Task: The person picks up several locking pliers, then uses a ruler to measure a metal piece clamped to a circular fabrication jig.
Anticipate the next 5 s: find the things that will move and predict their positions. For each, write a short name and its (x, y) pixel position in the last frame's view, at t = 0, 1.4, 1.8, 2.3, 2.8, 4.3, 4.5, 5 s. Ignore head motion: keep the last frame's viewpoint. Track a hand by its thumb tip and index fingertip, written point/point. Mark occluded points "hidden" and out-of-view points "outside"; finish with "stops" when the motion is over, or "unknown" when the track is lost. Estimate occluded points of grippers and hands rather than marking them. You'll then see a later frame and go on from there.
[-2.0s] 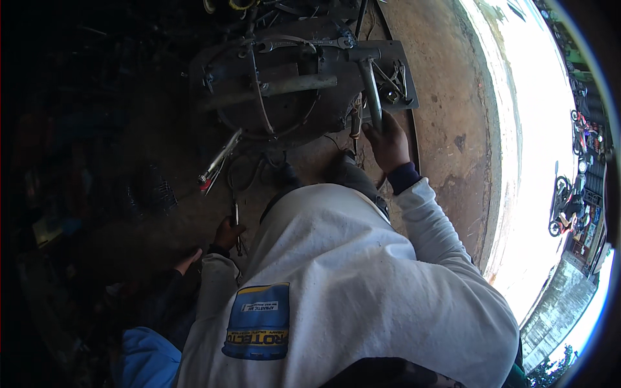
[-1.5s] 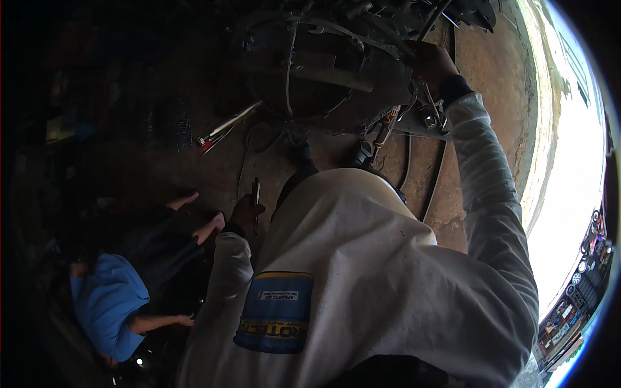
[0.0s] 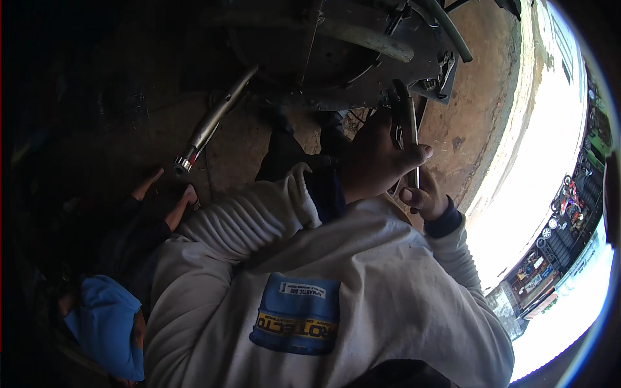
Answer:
silver locking pliers: (408, 128) (409, 127) (405, 125) (402, 130) (409, 133) (414, 58) (412, 60) hidden
left hand: (429, 152)/(412, 122) (374, 138)/(367, 131) (200, 94)/(204, 102) (243, 56)/(231, 62) (240, 60)/(237, 64) (227, 213)/(221, 211) (218, 199)/(214, 197) (147, 73)/(146, 68)
right hand: (404, 195)/(397, 137) (421, 182)/(397, 133) (415, 176)/(394, 131) (404, 176)/(393, 129) (407, 181)/(393, 138) (406, 64)/(422, 55) (418, 79)/(432, 74) (475, 51)/(487, 47)

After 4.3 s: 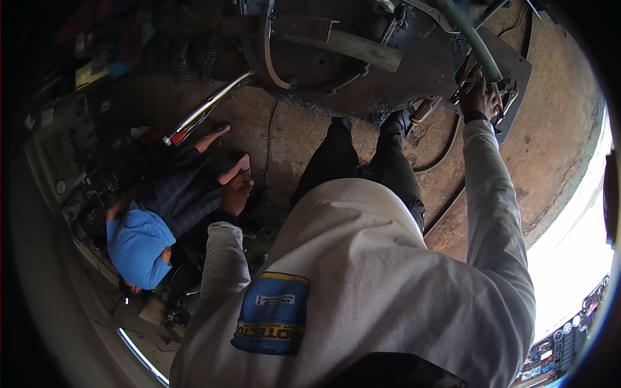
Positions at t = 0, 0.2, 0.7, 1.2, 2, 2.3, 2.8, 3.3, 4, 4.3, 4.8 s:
large steel wrench: (419, 6) (419, 6) (419, 6) (419, 6) outside (433, 0) (379, 83) (378, 47) (378, 34) (364, 44) (345, 69)
gray metal pipe lever: (471, 35) (471, 35) (471, 35) (442, 2) hidden hidden (472, 35) hidden hidden hidden hidden
left hand: (251, 182)/(249, 180) (247, 168)/(246, 166) (189, 63)/(192, 58) (246, 35)/(242, 19) (250, 34)/(242, 16) (250, 31)/(241, 16) (258, 26)/(253, 12) (257, 27)/(252, 10) (255, 26)/(248, 13) stops
right hand: (463, 85)/(484, 79) (471, 104)/(490, 102) (504, 67)/(526, 66) (447, 34)/(458, 22) (440, 18)/(437, 4) (458, 33)/(458, 19) (398, 122)/(411, 110) (399, 71)/(419, 58) (394, 59)/(425, 56) (388, 76)/(417, 70) (355, 104)/(376, 100)

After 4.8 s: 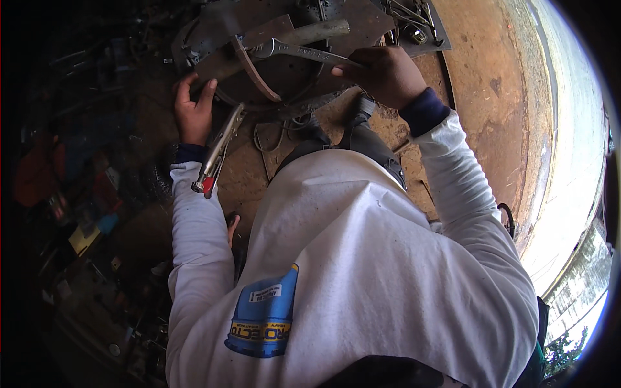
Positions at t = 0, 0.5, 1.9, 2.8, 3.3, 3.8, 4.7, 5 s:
large steel wrench: (312, 54) (307, 62) (315, 25) (299, 63) (308, 62) (297, 78) (317, 40) (316, 21)
right hand: (339, 74)/(350, 66) (327, 82)/(336, 80) (348, 29)/(354, 19) (328, 64)/(338, 57) (334, 82)/(347, 80) (318, 108)/(326, 106) (354, 46)/(354, 40) (337, 16)/(343, 15)

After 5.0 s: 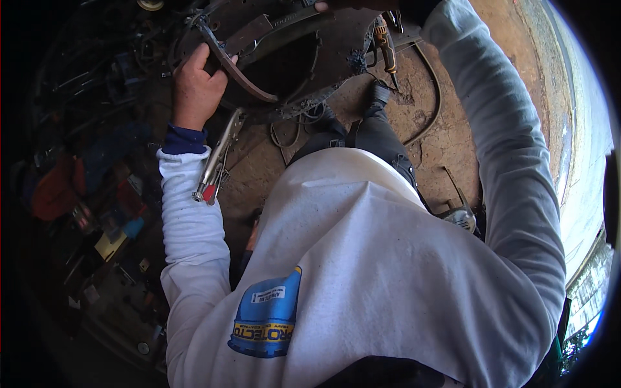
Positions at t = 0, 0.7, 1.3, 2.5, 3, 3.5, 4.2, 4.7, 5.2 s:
large steel wrench: (296, 17) (287, 28) (301, 79) (288, 24) (298, 79) (293, 34) (287, 83) (294, 85) (296, 29)
right hand: (315, 9)/(324, 6) (312, 22)/(322, 16) (331, 103)/(337, 96) (314, 15)/(321, 12) (327, 103)/(334, 97) (334, 32)/(333, 28) (307, 110)/(319, 106) (320, 120)/(329, 117) (341, 23)/(332, 18)

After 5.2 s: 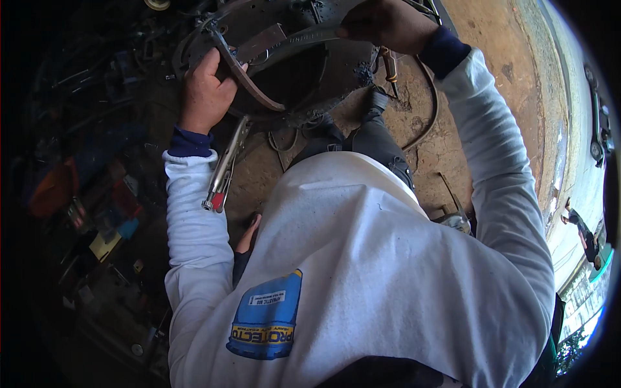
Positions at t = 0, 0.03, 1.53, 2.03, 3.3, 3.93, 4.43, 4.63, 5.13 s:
large steel wrench: (309, 37) (308, 36) (301, 27) (296, 87) (304, 34) (304, 27) (299, 19) (307, 22) (305, 52)
right hand: (354, 34)/(344, 28) (357, 31)/(343, 25) (345, 14)/(333, 12) (321, 116)/(332, 113) (343, 21)/(336, 20) (342, 10)/(331, 9) outside (345, 9)/(337, 7) (341, 52)/(343, 44)

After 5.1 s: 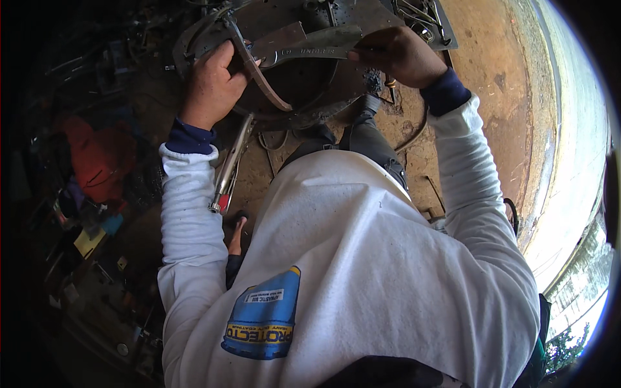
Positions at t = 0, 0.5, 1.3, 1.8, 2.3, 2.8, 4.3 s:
large steel wrench: (318, 52) (317, 43) (319, 51) (319, 58) (325, 57) (346, 55) (316, 29)
left hand: (254, 61)/(247, 43) (247, 70)/(243, 49) (247, 52)/(243, 58) (244, 65)/(242, 48) (228, 88)/(212, 62) (229, 82)/(220, 61) (226, 102)/(207, 84)
right hand: (355, 57)/(356, 48) (353, 46)/(354, 37) (353, 56)/(353, 46) (352, 68)/(356, 65) (354, 66)/(356, 62) (382, 70)/(387, 69) (354, 26)/(352, 26)

